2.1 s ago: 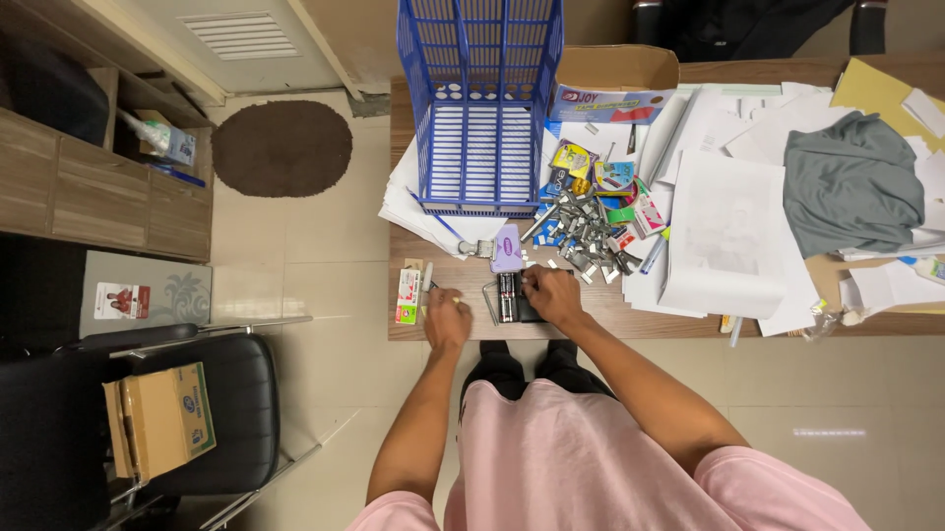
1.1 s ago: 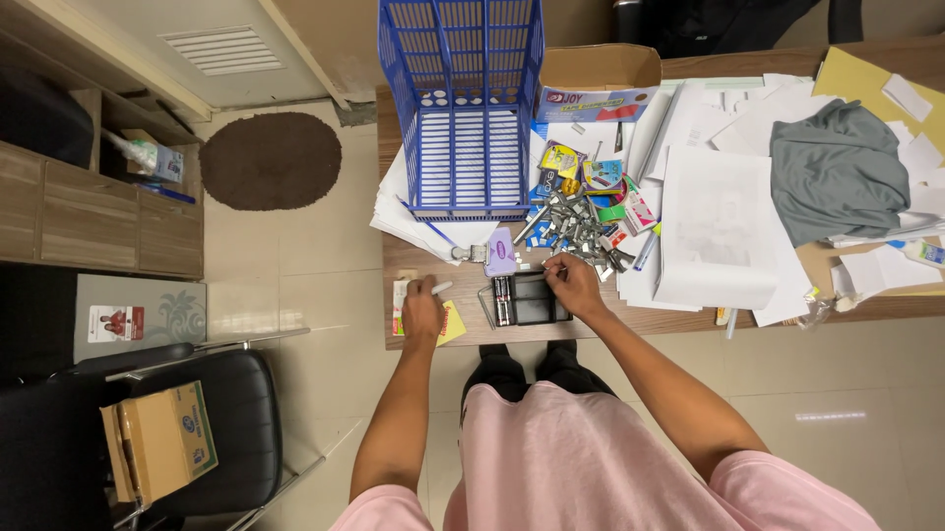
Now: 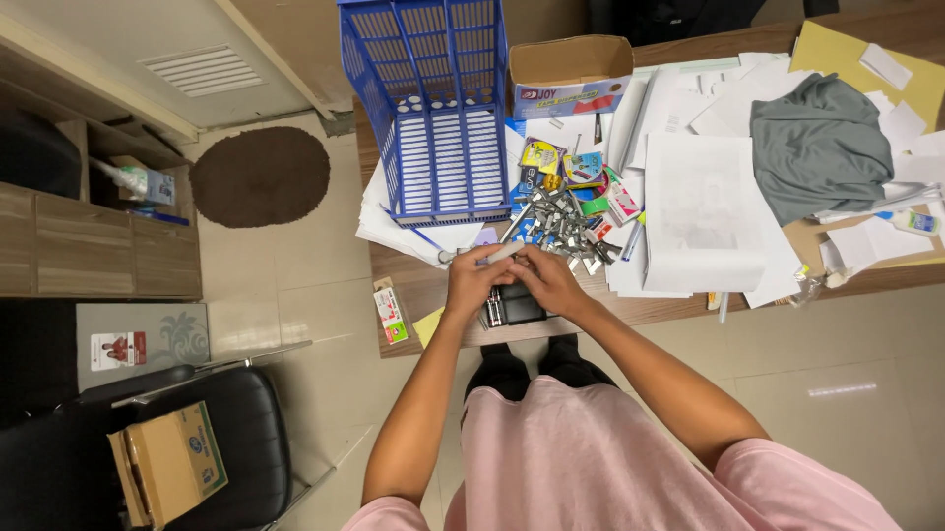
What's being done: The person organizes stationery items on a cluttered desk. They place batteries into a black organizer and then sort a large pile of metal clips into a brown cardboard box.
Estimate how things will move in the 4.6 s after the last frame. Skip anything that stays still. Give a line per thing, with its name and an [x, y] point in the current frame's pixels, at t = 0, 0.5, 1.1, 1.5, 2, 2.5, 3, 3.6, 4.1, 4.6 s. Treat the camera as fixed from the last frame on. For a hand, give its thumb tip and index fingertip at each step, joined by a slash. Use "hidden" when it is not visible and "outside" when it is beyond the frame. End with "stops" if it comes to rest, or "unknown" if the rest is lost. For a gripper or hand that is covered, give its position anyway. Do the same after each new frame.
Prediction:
small translucent white tube: [502, 254] [433, 278] [438, 299] [439, 291] stops
small gray metal sharpener: [458, 259] [458, 259] [458, 259] [458, 259] [458, 259] [458, 259] [458, 259] [458, 259] [469, 259] [449, 284]
thin bent metal rod: [474, 310] [474, 310] [474, 310] [475, 319] [497, 299] [521, 278] [523, 297] [515, 296] [509, 310] [509, 310]
left hand: [507, 262]/[509, 250] [443, 282]/[449, 287] [461, 319]/[465, 299] [465, 324]/[469, 311] [475, 283]/[469, 283] [513, 285]/[511, 281] [510, 297]/[509, 291] [454, 287]/[447, 258] [457, 271]/[452, 255] [446, 264]/[438, 269]
right hand: [511, 270]/[512, 257] [561, 287]/[566, 285] [549, 300]/[549, 290] [548, 298]/[550, 291] [544, 276]/[539, 269] [530, 288]/[538, 292] [522, 314]/[527, 308] [536, 297]/[540, 299] [564, 271]/[569, 274] [551, 273]/[553, 275]

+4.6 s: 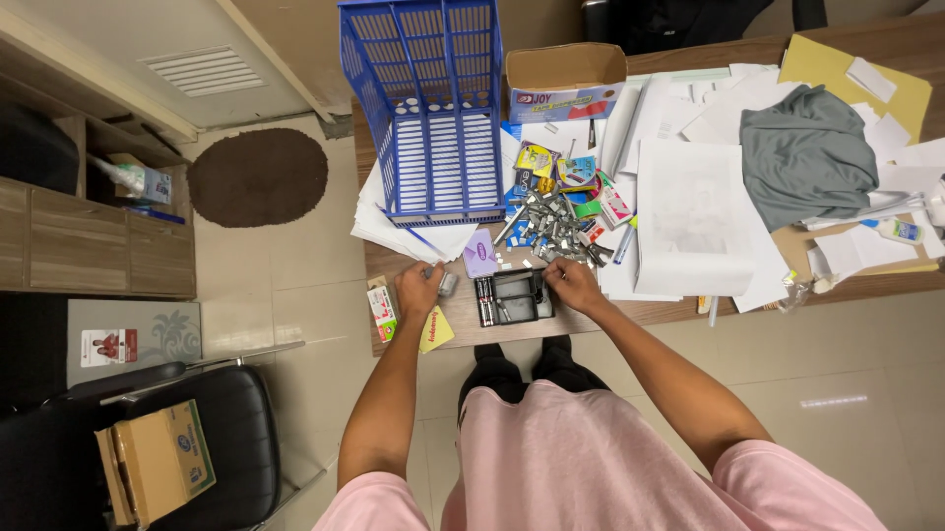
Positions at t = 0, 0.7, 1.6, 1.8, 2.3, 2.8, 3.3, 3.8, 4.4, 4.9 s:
brown cardboard box: [564, 83] [564, 83] [564, 83] [564, 83] [564, 83] [564, 83] [564, 83] [564, 83] [537, 73] [660, 153]
black desk organizer: [514, 296] [514, 296] [514, 296] [514, 296] [513, 294] [506, 300] [529, 272] stops
yellow sticky note pad: [434, 330] [434, 330] [441, 321] [443, 316] [445, 306] stops
small gray metal sharpener: [444, 282] [414, 277] stops
left hand: [442, 263]/[434, 267] [423, 284]/[417, 287] [439, 315]/[437, 308] [440, 312]/[433, 300] [484, 312]/[474, 290] [469, 300]/[465, 291] [551, 206]/[547, 198] [582, 118]/[557, 78] [558, 94]/[547, 100] [637, 159]/[631, 160]
right hand: [546, 274]/[548, 276] [541, 278]/[543, 279] [550, 281]/[549, 281] [552, 280]/[552, 282] [557, 296]/[558, 288] [552, 285]/[547, 282] [600, 200]/[594, 201] [645, 159]/[636, 160] [661, 146]/[654, 147] [697, 144]/[681, 143]

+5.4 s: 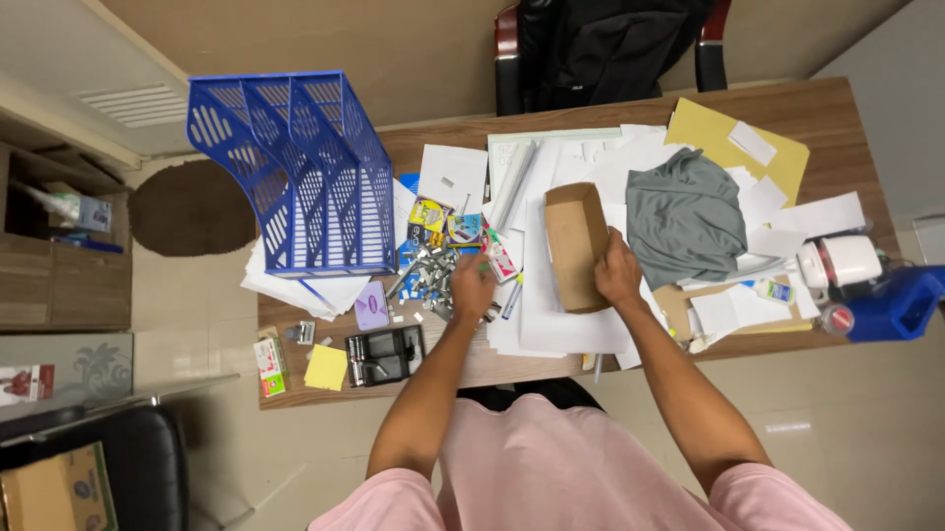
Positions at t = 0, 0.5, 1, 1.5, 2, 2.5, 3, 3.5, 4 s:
bunch of silver metal clips: hidden hidden hidden [452, 282] [444, 277] [441, 268] [492, 225] [560, 232] [539, 240]
left hand: [491, 269]/[488, 258] [453, 289]/[449, 264] [461, 295]/[456, 277] [458, 294]/[452, 284] [442, 276]/[439, 271] [421, 270]/[427, 265] [468, 232]/[472, 226] [558, 241]/[553, 236] [544, 257]/[527, 228]
right hand: [603, 257]/[608, 224] [583, 246]/[596, 219] [472, 299]/[458, 284] [476, 296]/[461, 281] [449, 281]/[450, 274] [451, 259]/[449, 264] [506, 215]/[492, 218] [560, 225]/[549, 235] [544, 237]/[540, 226]

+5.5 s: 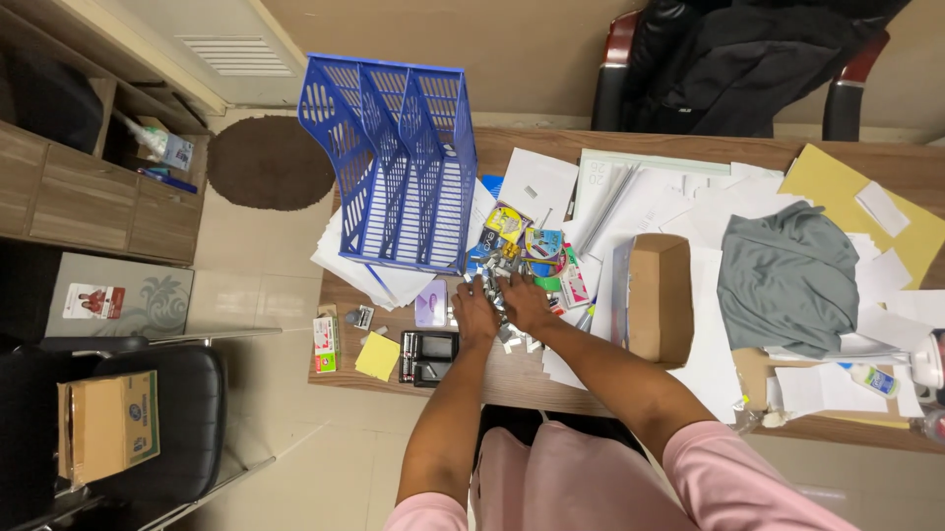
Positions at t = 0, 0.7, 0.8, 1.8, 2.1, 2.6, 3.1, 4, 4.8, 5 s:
bunch of silver metal clips: [498, 299] [495, 276] [499, 275] [623, 267] [624, 263] [626, 263] [633, 265] stops
left hand: [492, 310]/[477, 276] [495, 271]/[490, 269] [497, 267]/[493, 267] [614, 278]/[615, 264] [529, 292]/[527, 283] [518, 303]/[518, 295] [628, 321]/[614, 274] stops
right hand: [512, 306]/[499, 277] [503, 271]/[501, 268] [501, 270]/[500, 267] [627, 273]/[625, 261] [620, 285]/[633, 254] [617, 286]/[628, 277] [625, 281]/[635, 269] [628, 285]/[631, 261] [631, 259]/[638, 252] [616, 278]/[635, 265]

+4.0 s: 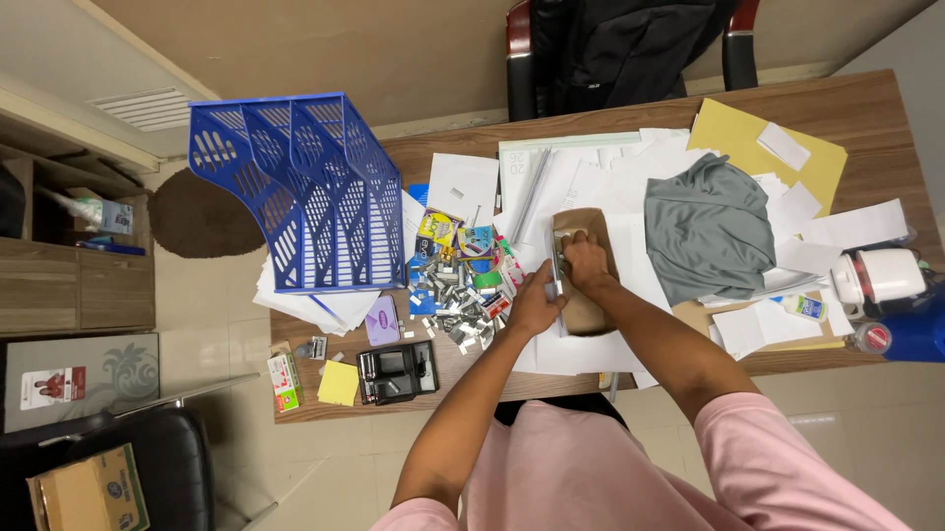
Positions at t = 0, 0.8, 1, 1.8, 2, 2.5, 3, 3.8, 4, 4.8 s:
left hand: [566, 300]/[547, 258] [566, 300]/[549, 260] [564, 301]/[551, 259] [568, 298]/[552, 262] [531, 290]/[529, 272] [463, 301]/[444, 279] [454, 299]/[449, 285] [460, 304]/[459, 289] [458, 306]/[458, 294] [449, 291]/[447, 283]
right hand: [567, 265]/[565, 241] [566, 240]/[573, 232] [557, 260]/[574, 244] [561, 269]/[572, 260] [570, 263]/[573, 253] [563, 257]/[567, 251] [486, 313]/[480, 303] [470, 308]/[461, 297] [475, 310]/[463, 297] [466, 299]/[466, 294]

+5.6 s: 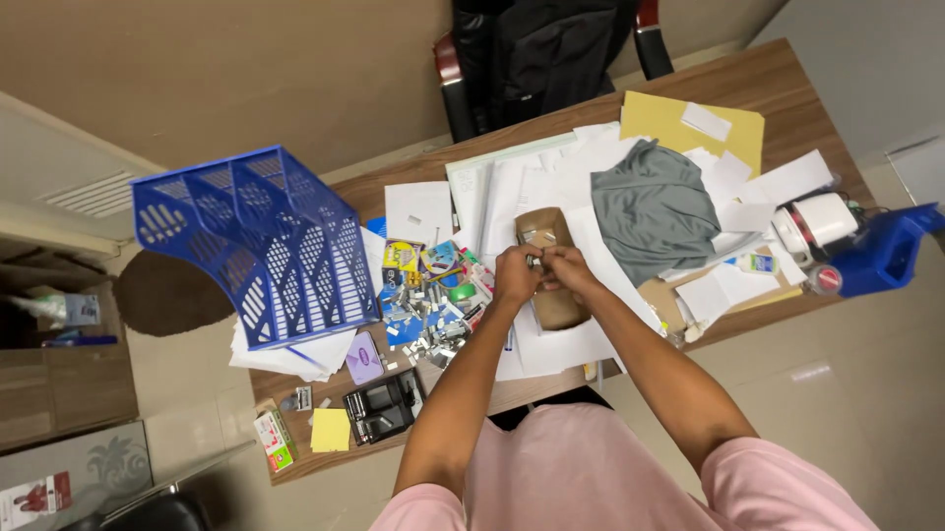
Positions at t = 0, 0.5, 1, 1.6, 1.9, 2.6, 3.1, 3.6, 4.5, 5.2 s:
bunch of silver metal clips: hidden hidden hidden hidden hidden hidden [444, 347] [443, 343] [444, 331] [462, 272]
left hand: [536, 266]/[537, 252] [525, 261]/[529, 251] [523, 274]/[523, 262] [524, 272]/[524, 260] [523, 272]/[524, 262] [463, 364]/[421, 323] [447, 359]/[436, 337] [439, 348]/[435, 335] [433, 337]/[430, 328] [453, 282]/[450, 270]
right hand: [543, 256]/[536, 257] [542, 258]/[546, 241] [529, 296]/[529, 295] [531, 259]/[534, 229] [544, 247]/[536, 223] [472, 327]/[462, 317] [464, 356]/[438, 329] [464, 346]/[441, 330] [451, 323]/[446, 315] [481, 269]/[475, 260]

